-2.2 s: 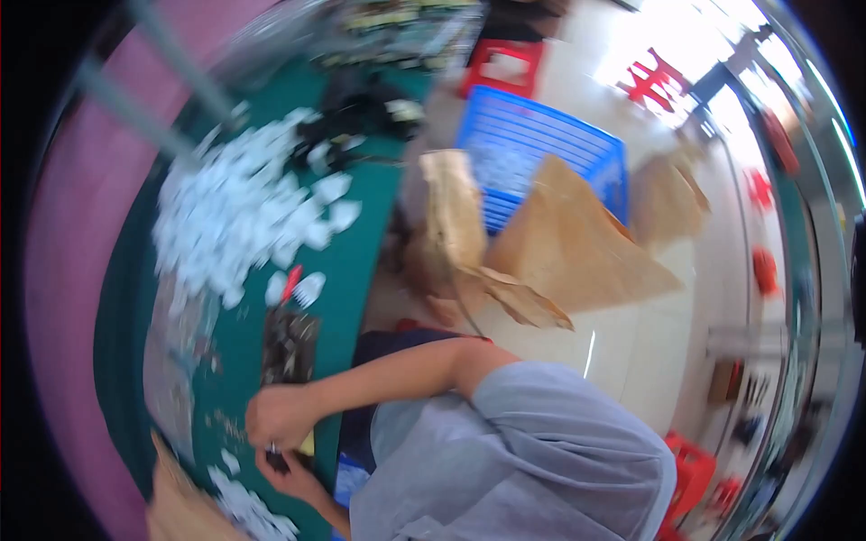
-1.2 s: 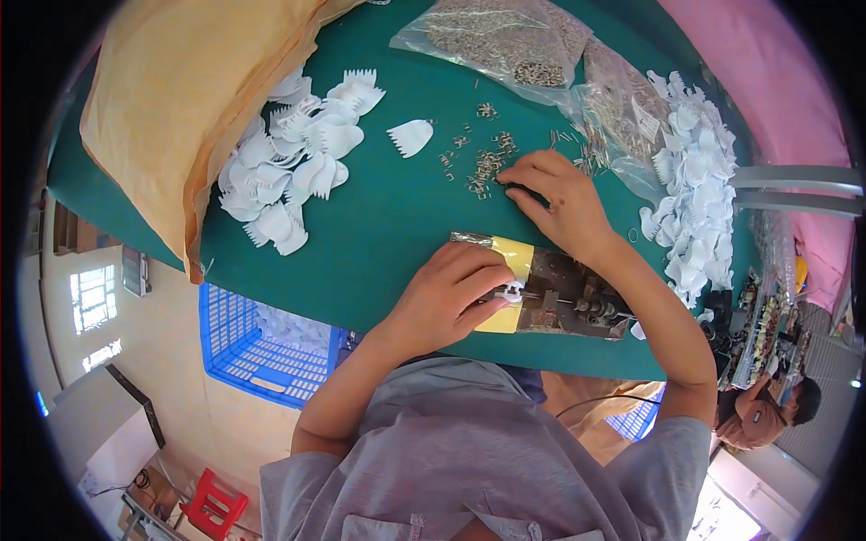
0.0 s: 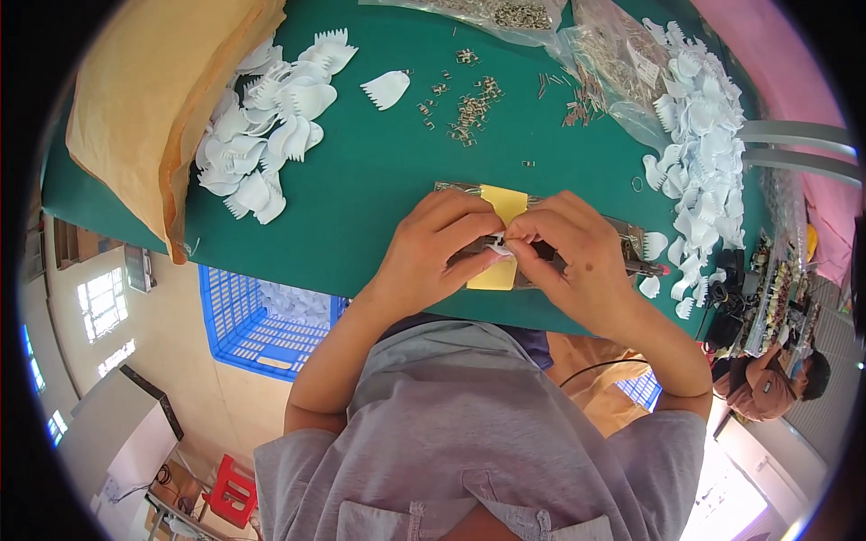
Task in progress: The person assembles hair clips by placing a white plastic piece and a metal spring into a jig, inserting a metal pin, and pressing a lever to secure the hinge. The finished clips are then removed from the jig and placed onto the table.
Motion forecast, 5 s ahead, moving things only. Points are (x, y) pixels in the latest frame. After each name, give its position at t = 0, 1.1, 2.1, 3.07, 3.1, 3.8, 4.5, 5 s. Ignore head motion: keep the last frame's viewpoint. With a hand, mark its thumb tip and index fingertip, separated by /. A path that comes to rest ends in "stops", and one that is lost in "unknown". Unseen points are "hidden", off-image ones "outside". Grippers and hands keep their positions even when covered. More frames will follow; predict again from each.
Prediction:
white plastic hair clip: (498, 245) (504, 241) (497, 239) (501, 240) (500, 241) (496, 238) (474, 232) (485, 238)
left hand: (496, 257)/(496, 229) (497, 255)/(496, 229) (495, 254)/(496, 227) (495, 255)/(497, 228) (495, 256)/(497, 228) (488, 249)/(494, 227) (468, 241)/(475, 219) (481, 248)/(487, 226)
right hand: (512, 246)/(521, 239) (559, 171)/(558, 167) (511, 239)/(518, 231) (513, 242)/(519, 235) (513, 242)/(519, 235) (635, 246)/(632, 237) (672, 253)/(673, 244) (607, 127)/(605, 121)

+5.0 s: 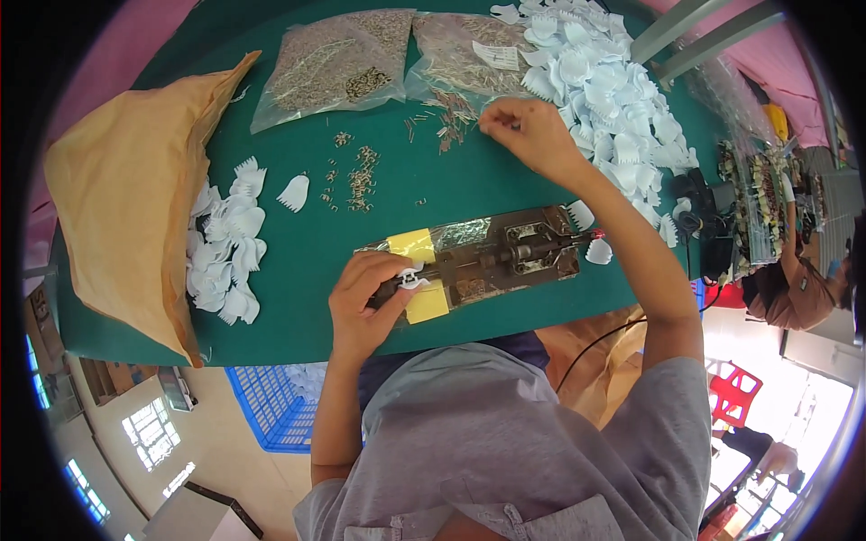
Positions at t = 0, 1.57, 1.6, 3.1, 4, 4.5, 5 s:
white toothed clip half: (294, 192) (294, 192) (294, 192) (294, 192) (305, 189) (325, 278) (371, 281)
white toothed clip half: (598, 252) (598, 252) (598, 252) (598, 252) (598, 252) (587, 246) (616, 251)
red-handled jig lever: (595, 234) (595, 234) (595, 234) (571, 238) (633, 231) (597, 232) (597, 232)
left hand: (413, 287)/(406, 268) (422, 286)/(413, 264) (423, 285)/(413, 264) (420, 280)/(410, 267) (319, 198)/(295, 179) (308, 289)/(310, 260) (407, 299)/(422, 284)
right hand: (489, 129)/(488, 124) (453, 251)/(446, 238) (446, 265)/(437, 252) (589, 188)/(567, 220) (657, 198)/(645, 206) (598, 256)/(608, 237) (627, 251)/(632, 241)

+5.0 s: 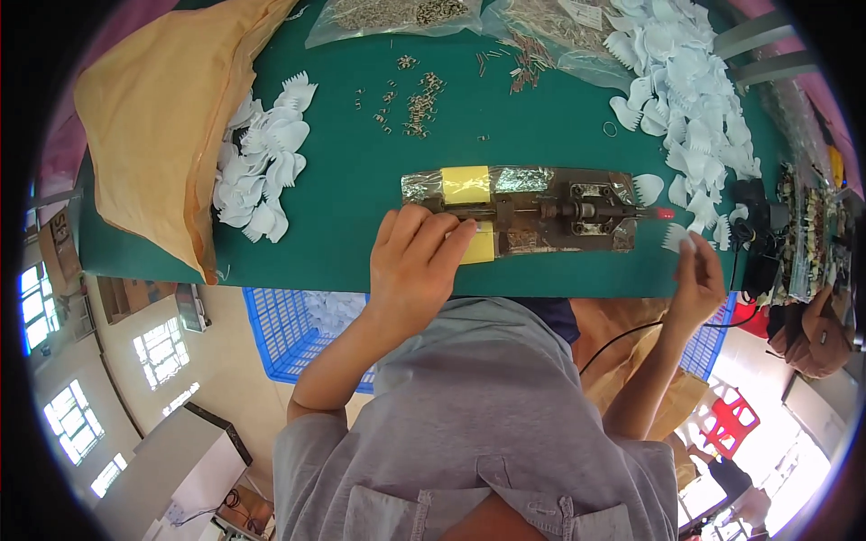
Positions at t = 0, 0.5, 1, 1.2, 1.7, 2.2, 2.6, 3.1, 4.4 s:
white toothed clip half: (422, 212) (464, 223) (461, 224) (460, 224) (468, 218) (467, 219) hidden hidden (465, 221)
white toothed clip half: (677, 238) (587, 222) (451, 209) (451, 208) (463, 205) (464, 206) hidden hidden hidden
small metal spring: (483, 137) (483, 137) (483, 137) (483, 137) (483, 137) (488, 135) (486, 133) (465, 207) (460, 211)
left hand: (452, 240)/(473, 226) (451, 223)/(429, 160) (464, 231)/(429, 155) (460, 232)/(433, 156) (468, 231)/(467, 194) (469, 230)/(463, 202) unknown
right hand: (684, 242)/(691, 233) (475, 201)/(455, 185) (486, 211)/(482, 205) (490, 217)/(487, 204) (503, 204)/(504, 191) (493, 138)/(499, 129) (491, 143)/(493, 133) (482, 206)/(478, 200) (473, 211)/(474, 203)

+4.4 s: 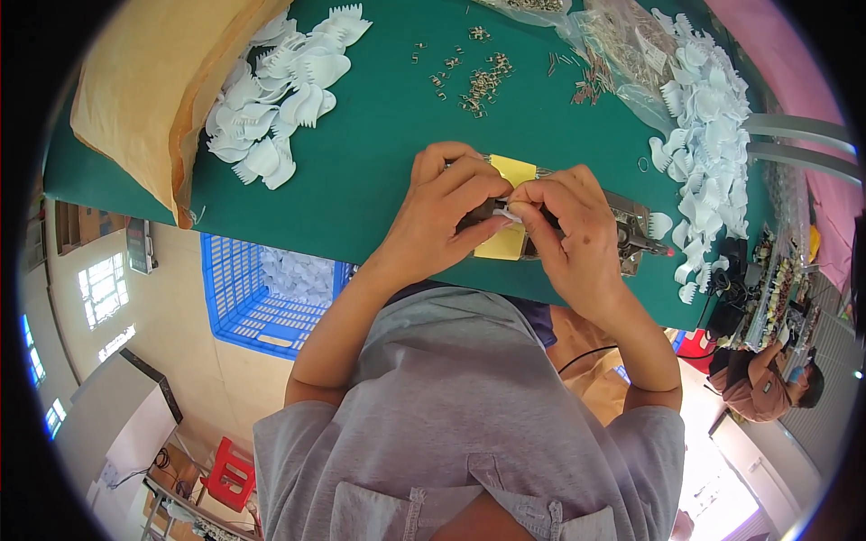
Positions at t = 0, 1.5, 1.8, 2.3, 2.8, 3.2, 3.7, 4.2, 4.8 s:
left hand: (495, 224)/(502, 194) (514, 223)/(502, 199) (513, 222)/(500, 200) (502, 214)/(501, 195) (516, 222)/(502, 196) (517, 224)/(502, 194) (517, 226)/(499, 196) (517, 220)/(495, 197) (509, 222)/(492, 199)
right hand: (518, 208)/(523, 199) (631, 181)/(627, 177) (547, 210)/(547, 198) (521, 209)/(528, 204) (524, 208)/(531, 202) (523, 210)/(533, 203) (521, 204)/(528, 203) (600, 174)/(595, 170) (584, 104)/(589, 106)

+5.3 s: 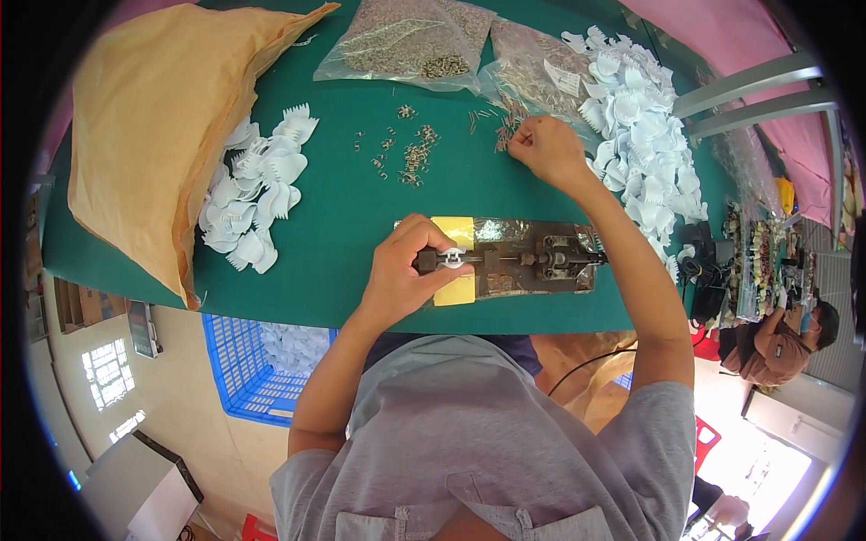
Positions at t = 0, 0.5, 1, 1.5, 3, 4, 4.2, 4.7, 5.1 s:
white toothed clip half: hidden hidden hidden hidden (273, 202) (447, 299) (431, 291) (435, 276) (447, 266)
white toothed clip half: hidden hidden hidden hidden hidden (591, 173) (568, 167) (542, 156) (449, 236)
red-handled jig lever: (602, 257) (602, 257) (602, 257) (611, 256) (621, 250) stops
left hand: (467, 269)/(442, 253) (468, 269)/(446, 250) (470, 269)/(450, 249) (468, 270)/(448, 252) (280, 215)/(268, 201) (437, 321)/(438, 296) (418, 298)/(423, 284) (422, 279)/(431, 268) (430, 271)/(427, 220)
right hand: (511, 146)/(517, 146) (481, 250)/(475, 241) (480, 262)/(481, 253) (617, 269)/(614, 244) (636, 231)/(623, 230) (593, 170)/(582, 157) (572, 178)/(563, 156) (552, 163)/(550, 146) (471, 241)/(466, 231)

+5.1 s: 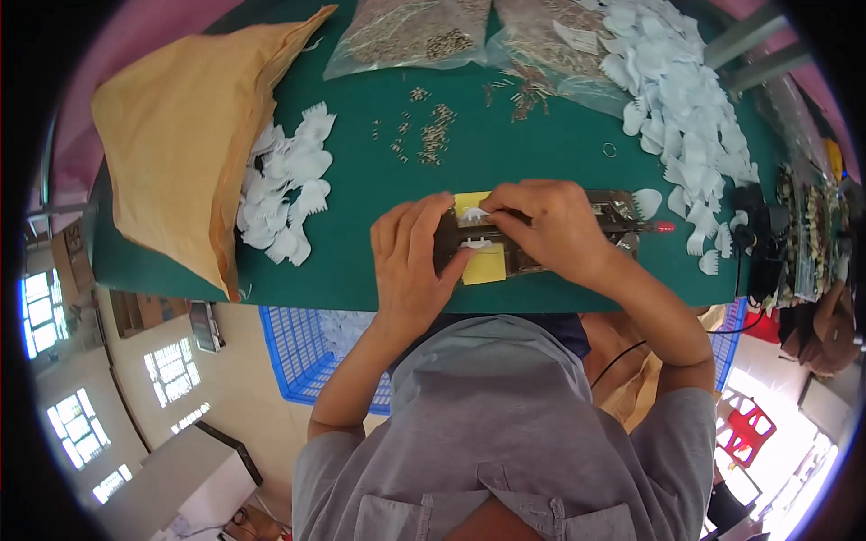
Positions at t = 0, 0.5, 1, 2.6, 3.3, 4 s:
white toothed clip half: (475, 214) (476, 245) (472, 229) (491, 232) stops
left hand: (461, 250)/(448, 199) (464, 254)/(452, 193) (473, 250)/(445, 187) (482, 253)/(487, 228) (482, 254)/(482, 226) (484, 249)/(477, 226)
right hand: (498, 217)/(492, 207) (482, 260)/(470, 230) (479, 235)/(480, 229) (492, 186)/(494, 180) (493, 238)/(493, 234) (490, 238)/(499, 229)

